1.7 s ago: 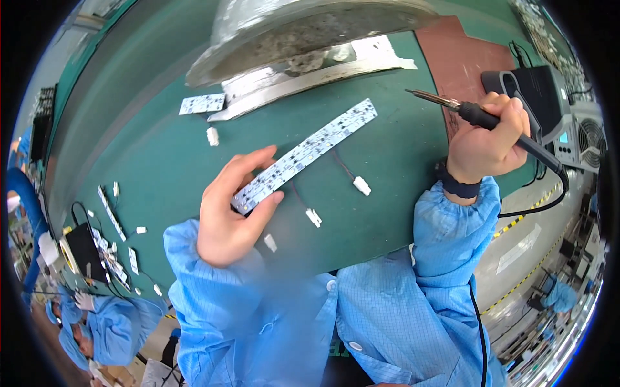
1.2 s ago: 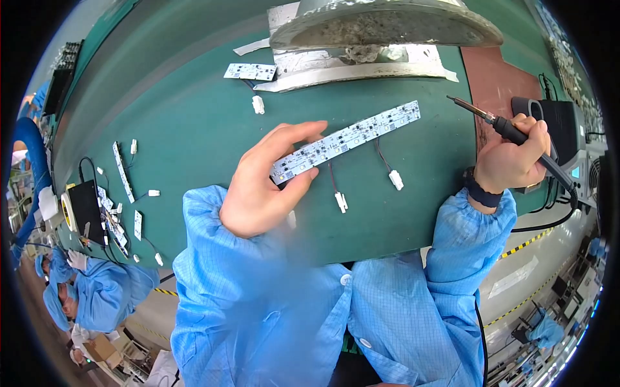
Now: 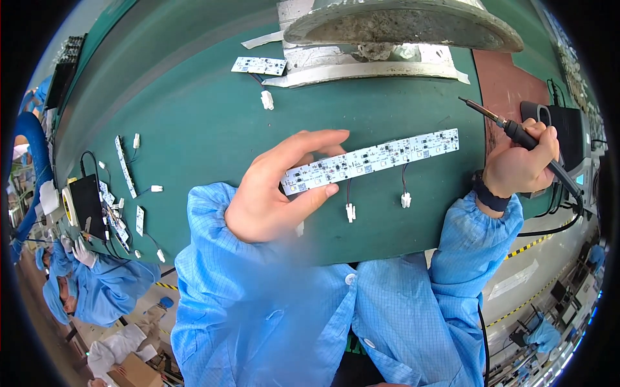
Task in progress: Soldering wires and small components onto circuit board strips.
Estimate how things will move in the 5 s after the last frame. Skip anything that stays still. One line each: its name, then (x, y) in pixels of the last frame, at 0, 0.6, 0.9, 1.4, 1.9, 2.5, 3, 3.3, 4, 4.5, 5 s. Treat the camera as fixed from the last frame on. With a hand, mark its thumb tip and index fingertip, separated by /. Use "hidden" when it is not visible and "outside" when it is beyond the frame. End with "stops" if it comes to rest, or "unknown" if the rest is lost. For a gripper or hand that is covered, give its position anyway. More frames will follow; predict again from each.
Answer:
black-handled soldering iron: (516, 133) (515, 132) (514, 132) (513, 134) (514, 133) (513, 135) (516, 137) (502, 131) (516, 137) (527, 148) (525, 144)
long circuit board strip with three connectors: (372, 160) (377, 167) (379, 167) (378, 168) (381, 167) (379, 168) (384, 164) (354, 152) (349, 141) (351, 135) (348, 134)
left hand: (329, 188)/(341, 136) (328, 193)/(344, 143) (328, 194)/(342, 150) (325, 195)/(338, 155) (324, 195)/(337, 157) (325, 194)/(335, 161) (327, 189)/(337, 156) (310, 186)/(318, 149) (314, 175)/(316, 132) (312, 172)/(314, 129) (311, 171)/(311, 127)
right hand: (552, 131)/(536, 134) (549, 130)/(532, 132) (548, 129)/(532, 131) (546, 130)/(528, 135) (547, 129)/(527, 131) (546, 131)/(524, 133) (546, 131)/(525, 135) (527, 123)/(505, 127) (535, 123)/(513, 141) stops

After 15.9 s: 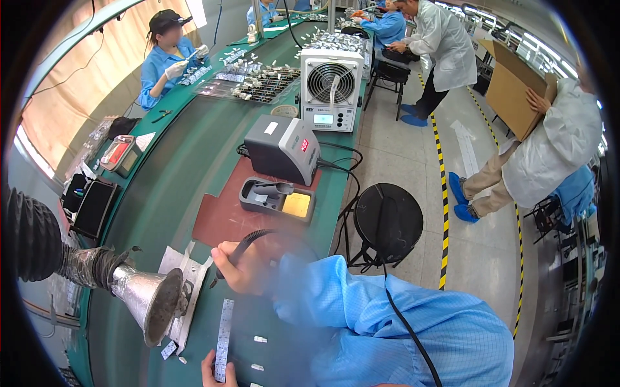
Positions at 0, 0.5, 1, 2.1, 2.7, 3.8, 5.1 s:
long circuit board strip with three connectors: hidden (224, 340) (224, 340) (224, 340) (224, 340) (224, 340) (233, 330)
right hand: (215, 251)/(231, 265) (215, 251)/(230, 265) (215, 250)/(230, 265) (216, 249)/(233, 264) (215, 251)/(232, 266) (216, 250)/(233, 266) (233, 237)/(239, 252)

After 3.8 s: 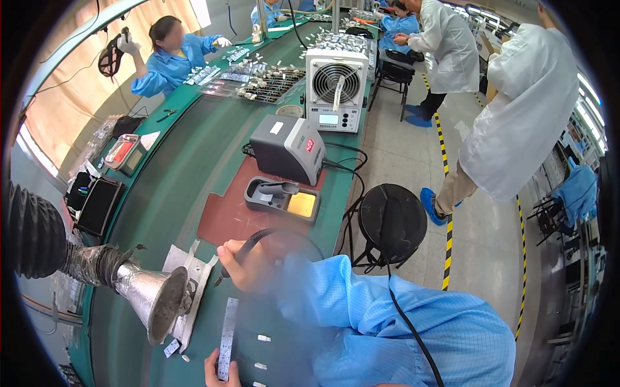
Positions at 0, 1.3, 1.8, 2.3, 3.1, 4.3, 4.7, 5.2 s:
black-handled soldering iron: (239, 256) (243, 258) (239, 255) (240, 257) (243, 252) (244, 253) (249, 246) (255, 231)
long circuit board strip with three connectors: (228, 339) (234, 330) (224, 335) (226, 333) outside (164, 371) (169, 377) (169, 377)
small circuit board with one connector: (171, 347) (171, 347) (171, 347) (171, 347) (171, 347) (171, 347) (174, 383) outside
left hand: (234, 362)/(217, 351) (239, 362)/(225, 350) (230, 359)/(214, 346) (231, 359)/(217, 347) outside (177, 380)/(163, 377) (183, 349)/(174, 337) outside
right hand: (221, 248)/(238, 264) (238, 235)/(244, 251) (235, 229)/(242, 247) (235, 231)/(241, 247) (240, 226)/(244, 243) (240, 228)/(246, 246) (246, 220)/(247, 234) (252, 209)/(251, 221)

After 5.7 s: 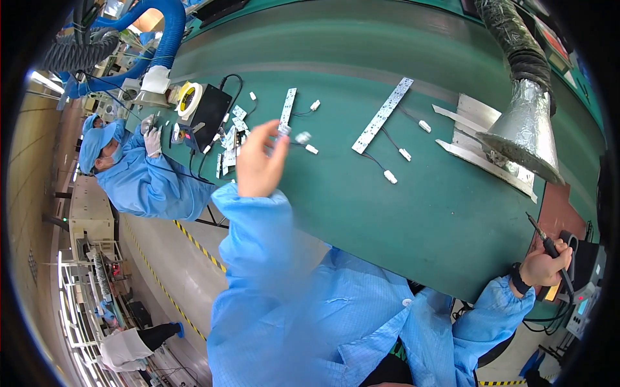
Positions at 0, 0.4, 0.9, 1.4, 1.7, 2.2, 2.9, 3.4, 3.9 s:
black-handled soldering iron: (550, 247) (551, 250) (548, 252) (522, 257) (495, 252) (490, 247) (488, 246) (497, 248) (514, 243)
small circuit board with one connector: (300, 138) (306, 168) stops
medium circuit board strip with two connectors: (287, 110) (287, 110) (319, 121) (461, 210) stops
left hand: (285, 142)/(278, 126) (297, 144)/(287, 134) (313, 146)/(309, 128) (443, 219)/(456, 202) (443, 219)/(455, 201) unknown
right hand: (567, 251)/(562, 245) (567, 253)/(561, 248) (566, 256)/(558, 253) (543, 267)/(529, 262) (514, 264)/(503, 256) (507, 255)/(499, 251) (503, 247)/(496, 249) (516, 255)/(504, 253) (534, 241)/(520, 244)

